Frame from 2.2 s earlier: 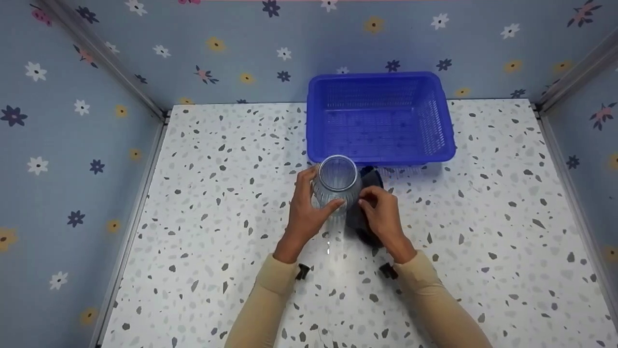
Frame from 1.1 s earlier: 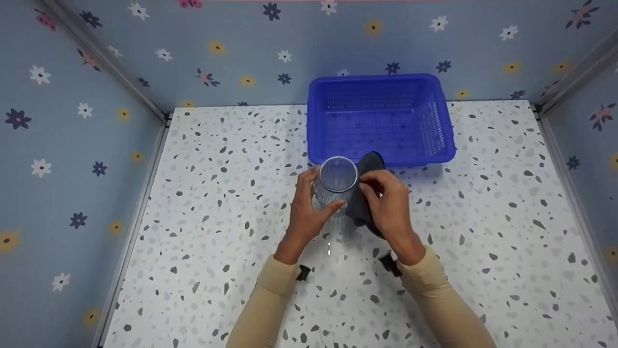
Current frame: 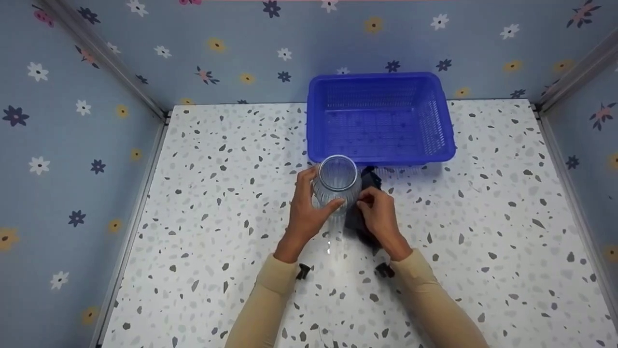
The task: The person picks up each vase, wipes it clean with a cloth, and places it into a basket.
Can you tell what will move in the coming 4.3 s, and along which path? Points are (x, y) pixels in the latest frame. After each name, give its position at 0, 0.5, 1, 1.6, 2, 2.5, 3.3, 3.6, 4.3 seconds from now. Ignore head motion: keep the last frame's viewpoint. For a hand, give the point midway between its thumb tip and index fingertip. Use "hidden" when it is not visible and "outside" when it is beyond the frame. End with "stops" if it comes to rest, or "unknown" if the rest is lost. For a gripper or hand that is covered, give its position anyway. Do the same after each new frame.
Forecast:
dark gray cloth: (363, 211) (366, 192) (364, 190) (363, 196) (363, 192) (364, 191) (363, 204) (362, 209) (363, 196)
right hand: (353, 196) (356, 178) (354, 176) (351, 180) (349, 178) (349, 177) (352, 189) (349, 195) (355, 182)

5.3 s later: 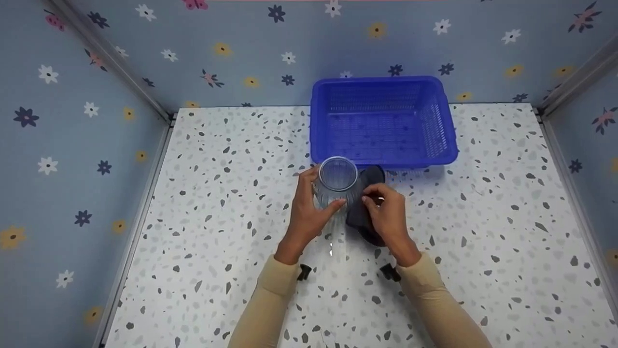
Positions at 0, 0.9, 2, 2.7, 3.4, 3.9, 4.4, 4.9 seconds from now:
dark gray cloth: (365, 205) (364, 209) (365, 196) (363, 212) (365, 200) (364, 192) (364, 204) (362, 213)
right hand: (356, 190) (355, 192) (356, 181) (352, 198) (357, 184) (354, 177) (357, 188) (352, 199)

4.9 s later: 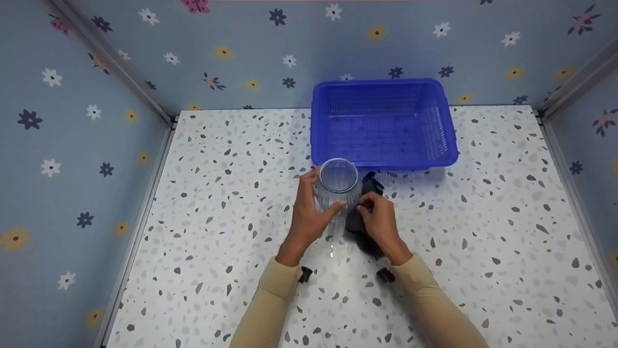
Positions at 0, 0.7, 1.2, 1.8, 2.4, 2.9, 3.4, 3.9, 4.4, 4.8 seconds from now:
dark gray cloth: (363, 215) (366, 197) (366, 194) (366, 209) (364, 214) (366, 197) (366, 193) (366, 204) (364, 213) (365, 210)
right hand: (353, 200) (357, 181) (355, 180) (356, 192) (352, 199) (357, 181) (354, 177) (358, 187) (352, 200) (356, 193)

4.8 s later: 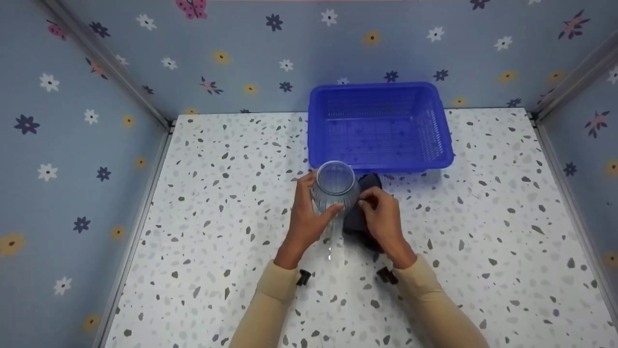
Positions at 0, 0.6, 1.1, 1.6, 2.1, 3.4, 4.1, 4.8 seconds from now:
dark gray cloth: (362, 213) (363, 195) (362, 197) (362, 215) (362, 213) (363, 201) (361, 199) (360, 217)
right hand: (353, 195) (351, 179) (353, 182) (351, 198) (352, 197) (351, 186) (349, 184) (349, 204)

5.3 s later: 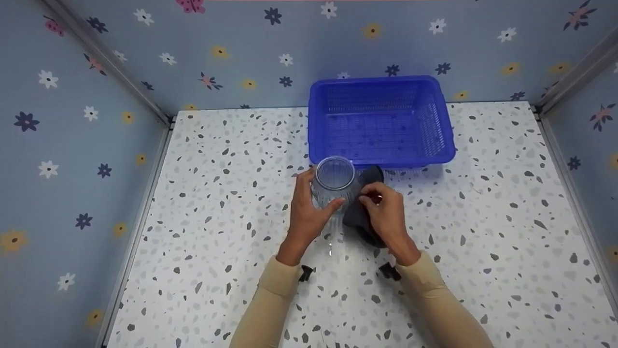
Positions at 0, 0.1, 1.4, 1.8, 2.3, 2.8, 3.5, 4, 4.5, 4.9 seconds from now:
dark gray cloth: (363, 206) (364, 202) (362, 210) (361, 212) (364, 198) (363, 193) (361, 212) (362, 211) (363, 193) (363, 192)
right hand: (354, 190) (355, 186) (353, 192) (350, 198) (354, 180) (351, 176) (350, 197) (351, 195) (353, 177) (351, 176)

